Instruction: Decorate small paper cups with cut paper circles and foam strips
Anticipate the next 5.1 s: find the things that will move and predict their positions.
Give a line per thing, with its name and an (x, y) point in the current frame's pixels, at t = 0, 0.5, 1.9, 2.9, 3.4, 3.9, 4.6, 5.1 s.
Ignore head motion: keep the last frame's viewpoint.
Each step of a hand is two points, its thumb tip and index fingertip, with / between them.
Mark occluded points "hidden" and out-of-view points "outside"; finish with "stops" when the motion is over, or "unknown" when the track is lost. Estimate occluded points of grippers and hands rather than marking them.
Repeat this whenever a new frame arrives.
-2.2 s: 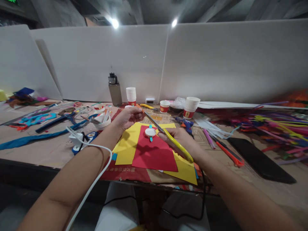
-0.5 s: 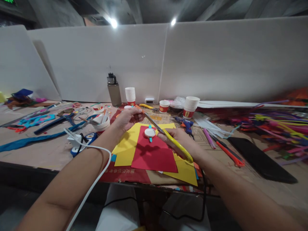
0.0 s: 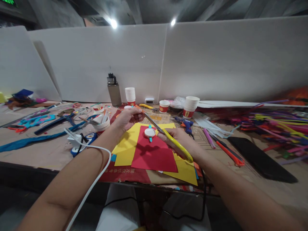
yellow-handled scissors: (168, 136) (168, 136) (169, 136) (167, 138) (168, 146) (168, 146) (168, 146) (165, 139)
orange foam strip: (139, 109) (139, 110) (139, 111) (152, 122) (157, 129) (157, 130) (159, 126) (148, 119)
left hand: (142, 111)/(140, 111) (142, 111)/(140, 111) (142, 112)/(141, 111) (155, 126)/(153, 126) (157, 138)/(156, 138) (159, 138)/(160, 138) (162, 126)/(162, 128) (151, 116)/(149, 120)
right hand: (157, 137)/(164, 144) (157, 137)/(163, 143) (158, 137)/(163, 143) (169, 141)/(171, 139) (158, 133)/(158, 131) (161, 130)/(161, 134) (161, 123)/(162, 126) (167, 141)/(170, 139)

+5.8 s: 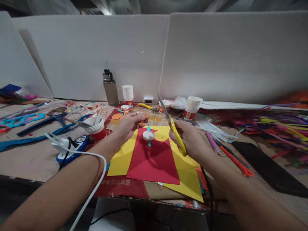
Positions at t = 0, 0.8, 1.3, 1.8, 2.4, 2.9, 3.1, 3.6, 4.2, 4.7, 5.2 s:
yellow-handled scissors: (173, 127) (170, 137) (172, 138) (171, 138) (171, 138) (172, 138) (173, 138) (176, 140) (170, 145) (172, 152) (172, 152)
orange foam strip: (144, 120) (142, 120) (143, 119) (142, 119) (143, 118) (144, 118) (144, 118) (144, 123) hidden hidden (137, 115)
left hand: (146, 117)/(144, 118) (144, 117)/(144, 117) (144, 119)/(142, 119) (145, 119)/(141, 120) (145, 119)/(142, 120) (145, 120)/(143, 120) (145, 120)/(143, 120) (147, 119)/(145, 120) (150, 117)/(146, 121) (146, 115)/(143, 117) (139, 109)/(137, 111)
right hand: (169, 132)/(165, 126) (162, 140)/(161, 137) (166, 140)/(162, 141) (167, 141)/(164, 143) (164, 140)/(163, 143) (165, 142)/(165, 146) (166, 141)/(167, 146) (167, 137)/(168, 141) (168, 144)/(171, 141) (156, 138)/(151, 130) (151, 131)/(148, 121)

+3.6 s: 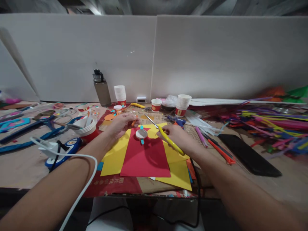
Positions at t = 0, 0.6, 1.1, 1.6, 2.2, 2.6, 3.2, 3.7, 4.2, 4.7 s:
yellow-handled scissors: (164, 135) (160, 139) (162, 143) stops
short red and white paper cup with teal tabs: (141, 135) (141, 135) (141, 135) (141, 135) (141, 135) (141, 135) (141, 135) (141, 137) (147, 122) (140, 120)
orange foam strip: (135, 121) hidden hidden (129, 113) (139, 114) (150, 125) (150, 148) (147, 148) stops
left hand: (138, 117)/(137, 118) (141, 115)/(137, 119) (137, 113)/(134, 116) (130, 107)/(127, 109) (141, 113)/(138, 118) (154, 125)/(151, 131) (140, 129)/(135, 132) (138, 134)/(137, 135) (146, 123)/(144, 119) (143, 121)/(140, 119)
right hand: (158, 133)/(160, 137) (159, 140)/(162, 137) (148, 135)/(143, 128) (142, 129)/(140, 119) (150, 123)/(149, 120) (150, 123)/(152, 125) (148, 141)/(147, 144) (149, 135)/(152, 140) (150, 127)/(148, 128) (173, 120)/(179, 120)

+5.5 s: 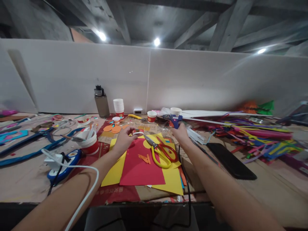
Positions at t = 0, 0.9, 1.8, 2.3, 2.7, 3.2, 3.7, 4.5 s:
short red and white paper cup with teal tabs: (137, 133) (135, 127) (135, 127) (136, 128) (134, 126) (131, 126) (131, 127) (134, 129)
blue hot glue gun: hidden (163, 123) (162, 124) (162, 125) (166, 123) (171, 128) (169, 133) (169, 133)
left hand: (141, 134)/(138, 131) (133, 129)/(135, 127) (133, 128)/(135, 128) (133, 129)/(136, 130) (133, 128)/(134, 126) (135, 128)/(132, 123) (136, 127)/(131, 124) (135, 130)/(132, 127)

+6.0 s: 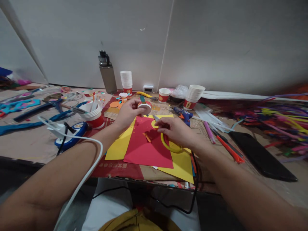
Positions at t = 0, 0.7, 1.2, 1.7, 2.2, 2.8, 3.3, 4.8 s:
short red and white paper cup with teal tabs: (144, 108) (148, 111) (153, 115) (155, 119) (155, 119) (156, 118) (156, 119) (155, 116)
small orange foam strip: (156, 126) (164, 122) (171, 115) (167, 115) (162, 118) (162, 116) stops
left hand: (147, 109)/(144, 106) (153, 114)/(148, 108) (153, 121)/(153, 115) (155, 123)/(155, 118) (157, 123)/(156, 118) (160, 121)/(156, 117) (158, 121)/(153, 117) (157, 119)/(152, 111)
right hand: (159, 129)/(155, 127) (168, 123)/(163, 122) (171, 112)/(173, 112) (168, 114)/(172, 114) (165, 119)/(167, 121) (162, 121)/(163, 111) (162, 119)/(162, 116) (164, 119)/(168, 105)

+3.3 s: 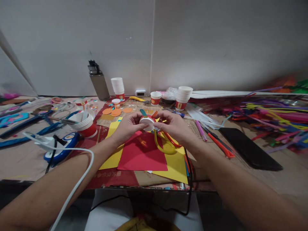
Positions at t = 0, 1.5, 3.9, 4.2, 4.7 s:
short red and white paper cup with teal tabs: (147, 123) (146, 120) (134, 111) stops
blue hot glue gun: (177, 115) (177, 115) hidden (165, 104) (160, 108)
small orange foam strip: (154, 119) (152, 118) (138, 111) (136, 109) (136, 109)
left hand: (149, 125)/(144, 121) (147, 123)/(142, 116) (130, 115)/(134, 113) stops
right hand: (152, 123)/(153, 119) (154, 123)/(157, 108) unknown

